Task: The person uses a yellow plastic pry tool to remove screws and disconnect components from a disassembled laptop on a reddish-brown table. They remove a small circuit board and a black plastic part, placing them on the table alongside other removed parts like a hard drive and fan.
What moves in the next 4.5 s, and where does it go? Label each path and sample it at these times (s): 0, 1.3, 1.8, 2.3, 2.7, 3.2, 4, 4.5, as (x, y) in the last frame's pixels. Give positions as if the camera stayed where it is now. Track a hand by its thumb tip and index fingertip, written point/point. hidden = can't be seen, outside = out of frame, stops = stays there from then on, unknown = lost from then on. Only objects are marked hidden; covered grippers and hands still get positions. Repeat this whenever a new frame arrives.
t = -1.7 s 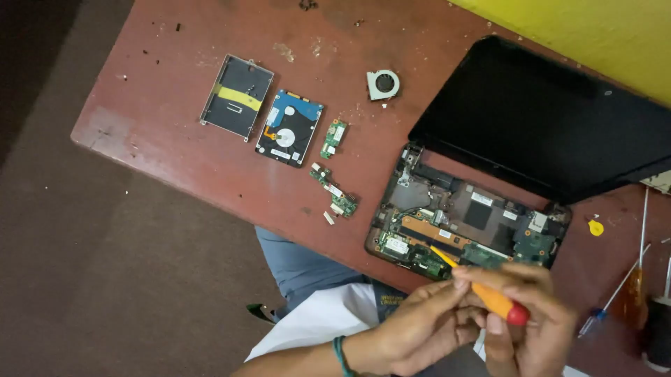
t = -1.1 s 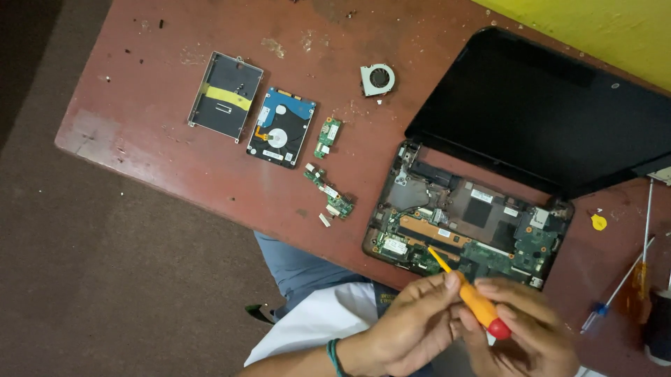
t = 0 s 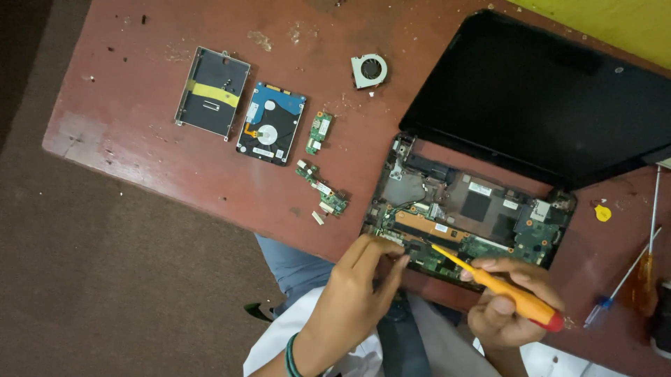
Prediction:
yellow screwdriver with red cap: (500, 287) (520, 279) (512, 279) (509, 283) (487, 294) (434, 287) (505, 294) (465, 237)
left hand: (403, 263)/(402, 252) (265, 73)/(288, 72) (257, 78)/(290, 69) (359, 241)/(354, 229) (382, 249)/(380, 238) (392, 246)/(390, 252) (404, 247)/(391, 244) (399, 255)/(385, 270)
right hand: (506, 297)/(522, 276) (537, 281)/(543, 254) (526, 288)/(532, 263) (489, 276)/(516, 271) (461, 288)/(460, 273) (425, 297)/(425, 284) (484, 287)/(482, 265) (440, 237)/(439, 219)

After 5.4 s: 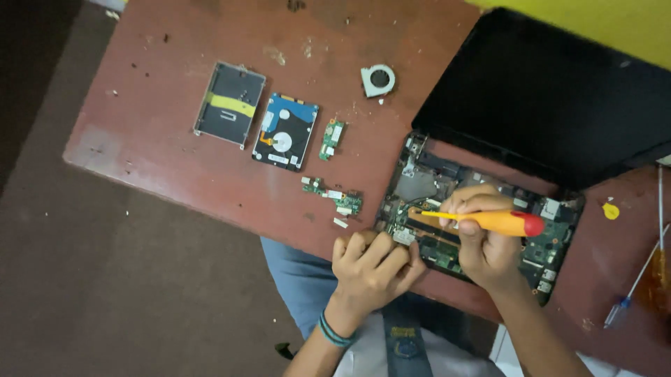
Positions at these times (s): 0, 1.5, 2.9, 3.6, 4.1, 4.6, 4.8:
yellow screwdriver with red cap: (488, 220) (451, 222) (450, 220) (446, 216) (439, 217) (441, 220) (439, 215)
left hand: (416, 241)/(396, 263) (422, 257)/(399, 274) (426, 222)/(432, 218) (417, 224)/(436, 197) (422, 225)/(431, 190) (415, 228)/(425, 198) (415, 225)/(433, 196)
right hand: (463, 223)/(461, 211) (420, 226)/(421, 211) (430, 236)/(443, 195) (426, 243)/(433, 194) (425, 248)/(435, 191) (420, 241)/(428, 190) (436, 227)/(439, 181)

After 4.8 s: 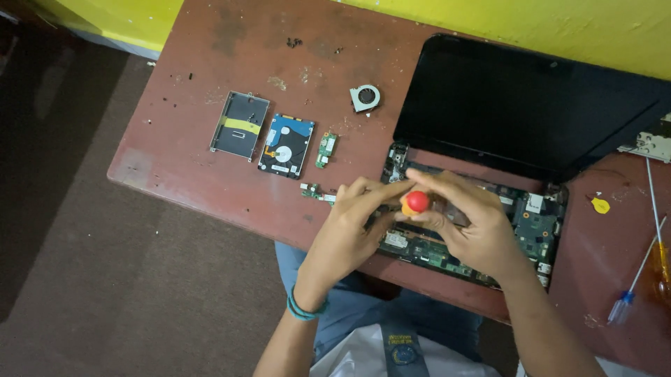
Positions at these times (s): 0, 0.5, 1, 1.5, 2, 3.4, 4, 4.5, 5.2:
yellow screwdriver with red cap: (415, 203) (424, 201) (451, 189) (471, 185) (463, 184) (495, 220) (472, 171) (475, 198) (445, 219)
tiny screw: hidden hidden (400, 215) (389, 211) hidden hidden (306, 103) stops
left hand: (399, 217)/(410, 187) (405, 224)/(410, 199) (401, 227)/(399, 213) (389, 217)/(384, 210) (296, 107)/(301, 115) (281, 85)/(292, 76) unknown
right hand: (412, 213)/(410, 171) (411, 214)/(411, 184) (443, 203)/(442, 168) (459, 199)/(465, 167) (454, 193)/(459, 165) (498, 211)/(489, 207) (463, 172)/(478, 155) (460, 208)/(474, 189) (430, 227)/(445, 208)

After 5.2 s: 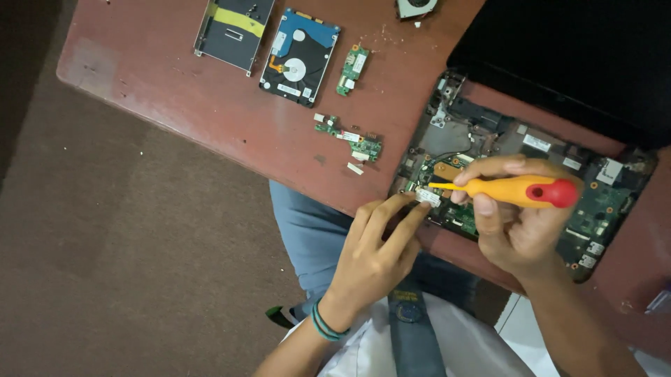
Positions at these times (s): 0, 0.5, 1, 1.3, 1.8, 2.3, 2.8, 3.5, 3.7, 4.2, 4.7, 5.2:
yellow screwdriver with red cap: (508, 190) (524, 196) (523, 197) (525, 196) (517, 199) (486, 218) (478, 205) (504, 207) (497, 200) (484, 208) (472, 203) (476, 207)
left hand: (409, 222)/(426, 204) (410, 222)/(425, 203) (411, 221)/(425, 204) (411, 221)/(424, 203) (410, 220)/(423, 204) (406, 219)/(419, 203) (482, 236)/(525, 219) (521, 249)/(545, 214) (513, 247)/(566, 216) (500, 253)/(511, 230) (490, 245)/(521, 222) (489, 235)/(513, 228)
right hand: (482, 197)/(513, 174) (496, 199)/(522, 174) (494, 200)/(521, 174) (496, 199)/(521, 172) (482, 198)/(526, 180) (448, 218)/(469, 200) (483, 222)/(491, 183) (475, 233)/(465, 177) (481, 209)/(470, 190) (470, 227)/(491, 176) (466, 215)/(463, 177) (467, 219)/(475, 162)

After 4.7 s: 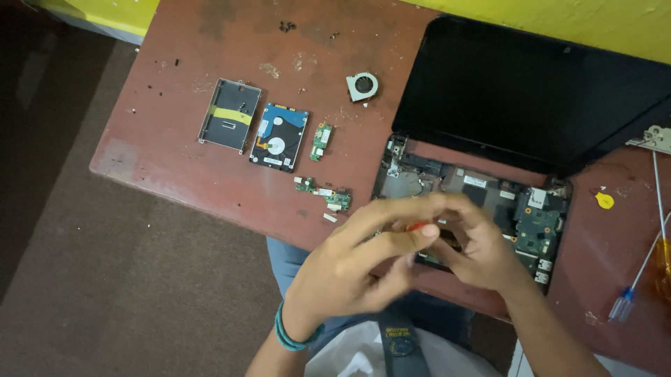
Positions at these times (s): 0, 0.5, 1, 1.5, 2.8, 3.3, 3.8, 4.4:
yellow screwdriver with red cap: (417, 228) (423, 231) (427, 241) (421, 238) (449, 211) (477, 202) (466, 197) (455, 201)
left hand: (423, 255)/(437, 234) (425, 249)/(432, 239) (429, 260)/(436, 253) (436, 267)/(435, 252) (394, 242)/(394, 225) (399, 235)/(390, 235) (283, 108)/(284, 115) (283, 85)/(283, 97)
right hand: (423, 240)/(416, 210) (427, 244)/(425, 198) (420, 261)/(417, 201) (427, 265)/(426, 202) (430, 226)/(419, 207) (455, 219)/(443, 201) (446, 212)/(437, 195) (434, 216)/(426, 199)

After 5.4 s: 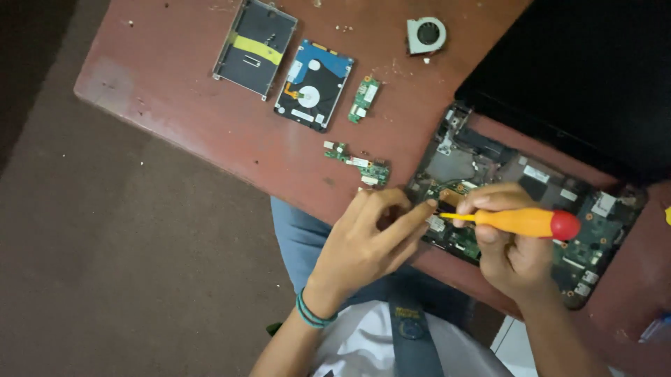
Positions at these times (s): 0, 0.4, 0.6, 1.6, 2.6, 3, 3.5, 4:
yellow screwdriver with red cap: (514, 221) (503, 217) (505, 217) (467, 226) (462, 232) (470, 224) (477, 231) (474, 223)
left hand: (423, 222)/(427, 200) (425, 221)/(413, 208) (424, 220)/(413, 209) (496, 247)/(515, 214) (488, 259)/(497, 251) (482, 249)/(512, 247) (500, 263)/(528, 257) (495, 256)/(525, 241)
right hand: (483, 228)/(480, 205) (472, 223)/(471, 200) (474, 224)/(472, 202) (457, 230)/(436, 203) (456, 226)/(433, 205) (456, 218)/(445, 208) (456, 227)/(438, 217) (468, 221)/(447, 218)

